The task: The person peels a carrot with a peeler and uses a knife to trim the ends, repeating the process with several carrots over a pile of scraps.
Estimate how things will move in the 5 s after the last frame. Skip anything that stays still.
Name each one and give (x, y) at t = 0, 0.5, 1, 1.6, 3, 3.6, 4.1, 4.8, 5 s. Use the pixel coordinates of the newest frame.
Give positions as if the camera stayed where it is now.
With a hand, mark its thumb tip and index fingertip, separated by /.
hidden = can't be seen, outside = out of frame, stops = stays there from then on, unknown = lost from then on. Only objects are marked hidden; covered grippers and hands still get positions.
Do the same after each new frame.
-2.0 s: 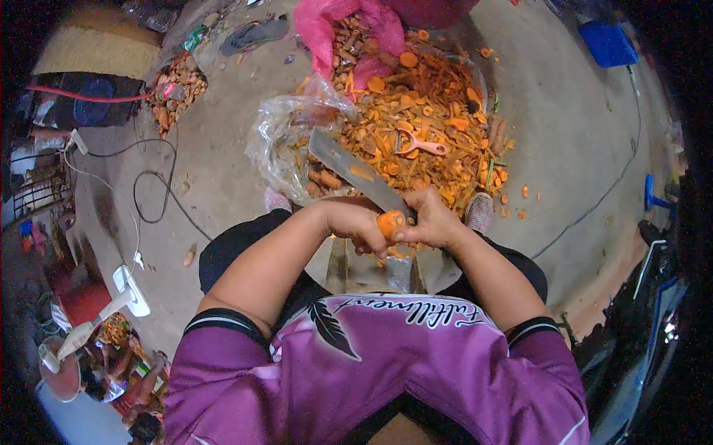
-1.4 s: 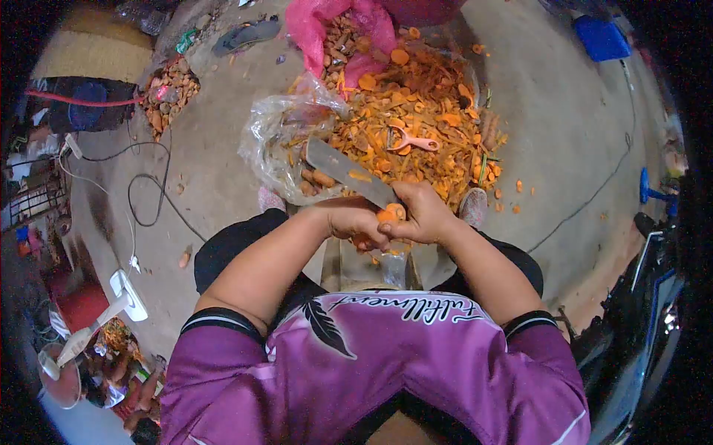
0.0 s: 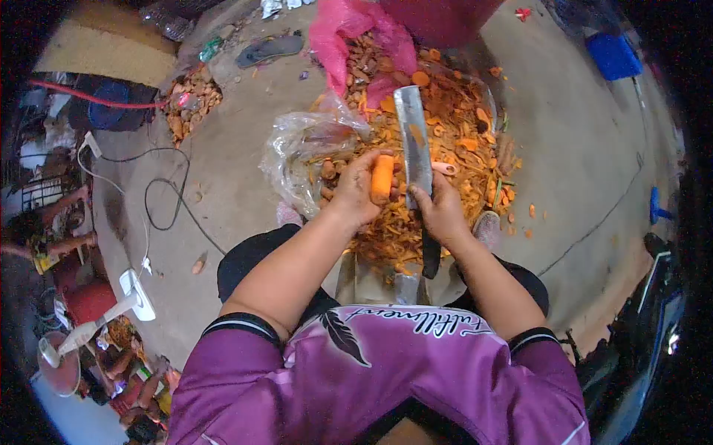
large knife with black handle: (419, 176) (398, 172) (374, 192) (466, 197) (436, 142) (431, 135) stops
pink Y-shaped peeler: (441, 168) (441, 168) (441, 168) (441, 168) (441, 168) (413, 158) (454, 163) (446, 130) (398, 173)
short thick carrot: hidden hidden hidden hidden hidden (326, 153) (342, 191) (356, 195) (348, 197)
left hand: (379, 154)/(389, 153) (359, 138)/(398, 144) (339, 138)/(379, 149) unknown
right hand: (413, 189)/(419, 181) (400, 195)/(412, 193) (385, 194)/(384, 202) (453, 176)/(446, 186) (435, 174)/(438, 163) (418, 178)/(417, 161) (455, 149)/(461, 147) (457, 127)/(453, 122) (410, 160)/(409, 160)

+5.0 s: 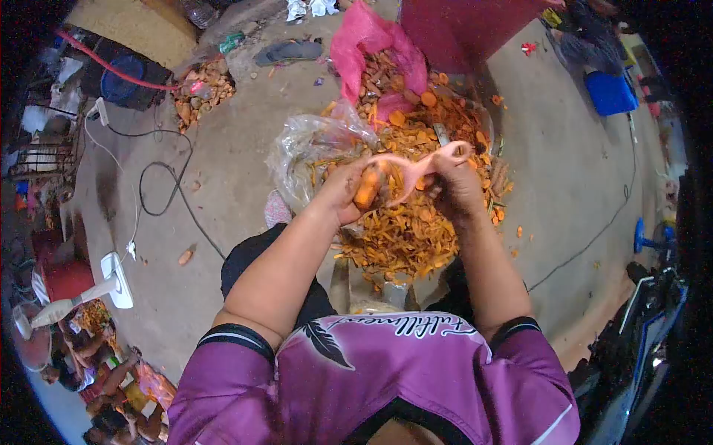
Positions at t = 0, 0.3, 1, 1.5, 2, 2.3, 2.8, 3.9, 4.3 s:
pink Y-shaped peeler: (419, 168) (456, 144) (428, 169) (432, 169) (429, 167) (450, 153) (447, 156) (429, 176) (437, 169)
short thick carrot: (368, 187) (375, 185) (377, 184) (380, 186) (381, 192) (382, 189) (382, 188) (387, 194) (390, 191)
left hand: (368, 150)/(387, 161) (374, 159)/(391, 170) (376, 153)/(392, 165) (377, 156)/(395, 167) (381, 156)/(398, 167) (383, 157)/(399, 171) (382, 157)/(398, 172) (391, 153)/(407, 166) (391, 159)/(406, 170)
right hand: (431, 157)/(428, 158) (465, 141)/(466, 142) (444, 156)/(441, 161) (448, 156)/(445, 161) (442, 156)/(440, 159) (466, 147)/(462, 153) (457, 152)/(454, 156) (443, 168)/(440, 170) (454, 159)/(449, 163)

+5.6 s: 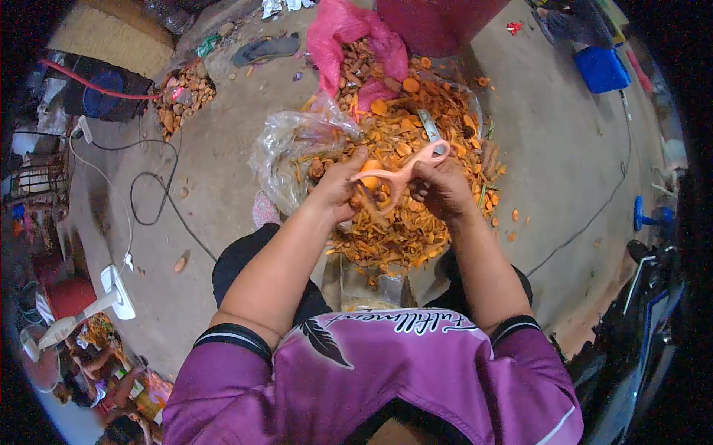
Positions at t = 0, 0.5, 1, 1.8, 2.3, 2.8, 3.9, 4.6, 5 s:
pink Y-shaped peeler: (403, 176) (407, 170) (424, 153) (430, 146) (428, 150) (437, 138) (437, 157) (437, 155) (430, 161)
short thick carrot: (371, 176) (364, 192) (368, 186) (366, 185) (363, 181) (370, 165) (387, 181) (387, 186) (381, 181)
left hand: (362, 149)/(381, 160) (366, 148)/(386, 160) (365, 158)/(381, 168) (364, 159)/(377, 165) (357, 155)/(373, 163) (353, 140)/(366, 144) (397, 194)/(392, 178) (378, 195)/(381, 177) (392, 197)/(387, 174)
right hand: (421, 159)/(421, 161) (424, 152)/(422, 157) (438, 141)/(435, 146) (444, 140)/(441, 144) (444, 141)/(441, 145) (458, 135)/(452, 135) (459, 138)/(447, 144) (454, 137)/(451, 145) (454, 144)/(447, 148)

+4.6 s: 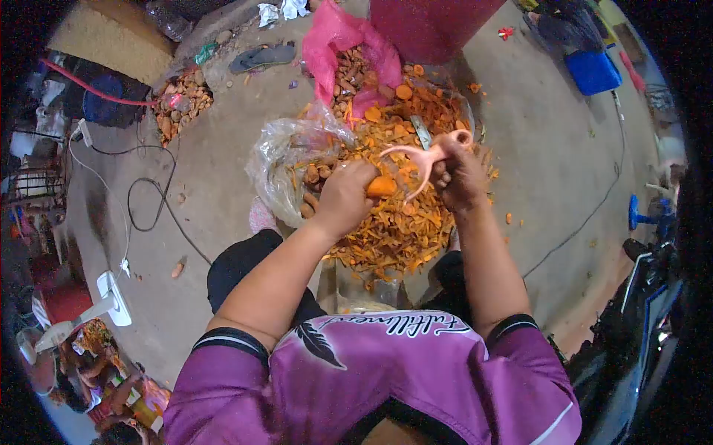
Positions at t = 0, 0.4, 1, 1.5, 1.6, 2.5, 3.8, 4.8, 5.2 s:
large knife with black handle: (423, 135) (423, 135) (423, 135) (423, 135) (423, 135) (459, 146) (389, 160) (490, 179) (466, 171)
pink Y-shaped peeler: (428, 157) (422, 163) (433, 148) (437, 163) (415, 174) (418, 164) stops
short thick carrot: (380, 187) (375, 182) (370, 169) (380, 168) (382, 164) (359, 162) (369, 176) hidden hidden
left hand: (372, 196)/(374, 179) (385, 197)/(380, 176) (372, 160)/(378, 170) (382, 163)/(386, 159) (376, 158)/(382, 157) (346, 128)/(373, 143) (343, 130)/(386, 156) unknown
right hand: (443, 139)/(441, 147) (444, 145)/(438, 150) (448, 137)/(447, 142) (447, 157)/(445, 165) (431, 176)/(429, 180) (457, 170)/(456, 168) (390, 221)/(399, 199) (437, 193)/(440, 188) (441, 196)/(442, 197)

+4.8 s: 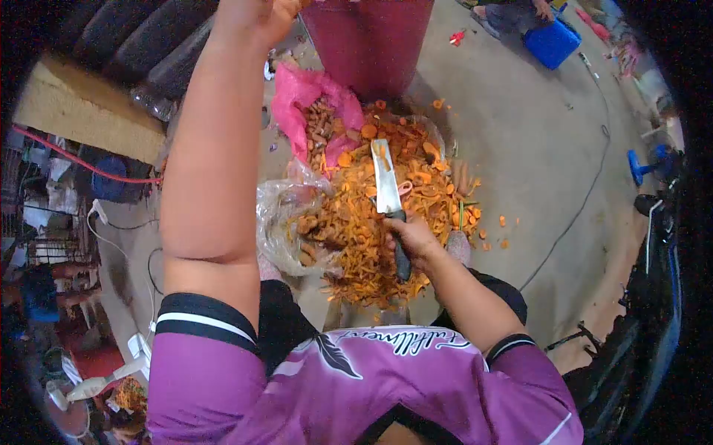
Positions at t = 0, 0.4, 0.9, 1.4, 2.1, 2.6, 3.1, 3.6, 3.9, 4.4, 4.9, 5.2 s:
large knife with black handle: (390, 202) (368, 204) (357, 193) (371, 178) (345, 234) stops
pink Y-shaped peeler: (404, 188) (404, 188) (404, 188) (404, 188) (353, 232) (350, 212) (361, 207) (398, 173) (361, 208) (388, 182) (364, 208) (385, 186)
slender curved carrot: hidden hidden hidden hidden hidden (323, 226) (328, 213) (336, 223) (335, 220) (337, 224) stops
left hand: outside (271, 191)/(274, 194) (305, 248)/(304, 255) (301, 233)/(297, 240) (339, 219)/(340, 217) (324, 198)/(333, 212) (322, 192)/(342, 194) (330, 201)/(346, 206) (330, 200)/(348, 202) (331, 203)/(348, 207) stops
right hand: (385, 222)/(390, 217) (392, 224)/(394, 224) (390, 227)/(396, 222) (398, 203)/(398, 190) (367, 245)/(364, 228) (350, 229)/(349, 205) (357, 192)/(360, 195) (395, 165)/(400, 167) (355, 195)/(361, 196) (387, 171)/(392, 170) (359, 194)/(365, 195) (386, 173)/(390, 174)

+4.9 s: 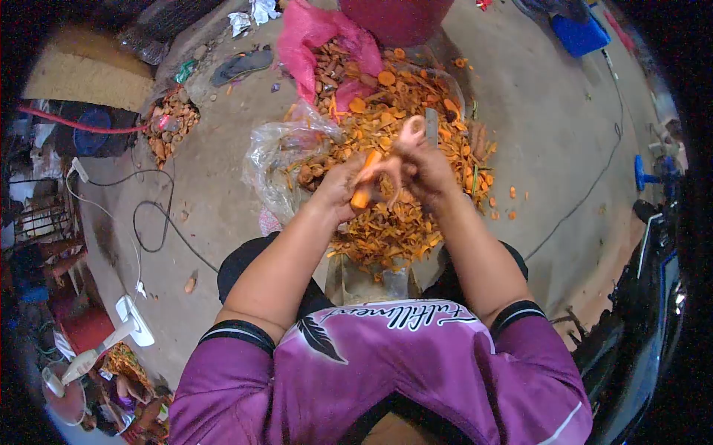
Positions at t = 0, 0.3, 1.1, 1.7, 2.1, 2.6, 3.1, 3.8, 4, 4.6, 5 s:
pink Y-shaped peeler: (396, 161) (420, 139) (387, 174) (400, 161) (417, 142) (387, 180) (435, 137) (414, 153) (420, 149) (413, 158) (401, 169)
slender curved carrot: (365, 181) (363, 181) (362, 176) (360, 188) (366, 182) (369, 176) (373, 185) (373, 194) (374, 193) (368, 183) (372, 184)
left hand: (365, 149)/(386, 159) (361, 150)/(377, 160) (357, 150)/(379, 163) (359, 150)/(379, 159) (361, 149)/(380, 158) (366, 154)/(386, 166) (371, 158)/(389, 170) (376, 163)/(386, 167) (381, 159)/(395, 167) (367, 157)/(384, 167) (370, 159)/(386, 164)
right hand: (398, 145)/(404, 147) (430, 124)/(434, 127) (393, 156)/(394, 155) (409, 143)/(411, 146) (425, 126)/(427, 128) (389, 159)/(389, 164) (443, 120)/(446, 123) (423, 132)/(428, 135) (425, 132)/(430, 135) (422, 136)/(423, 141) (402, 149)/(406, 153)

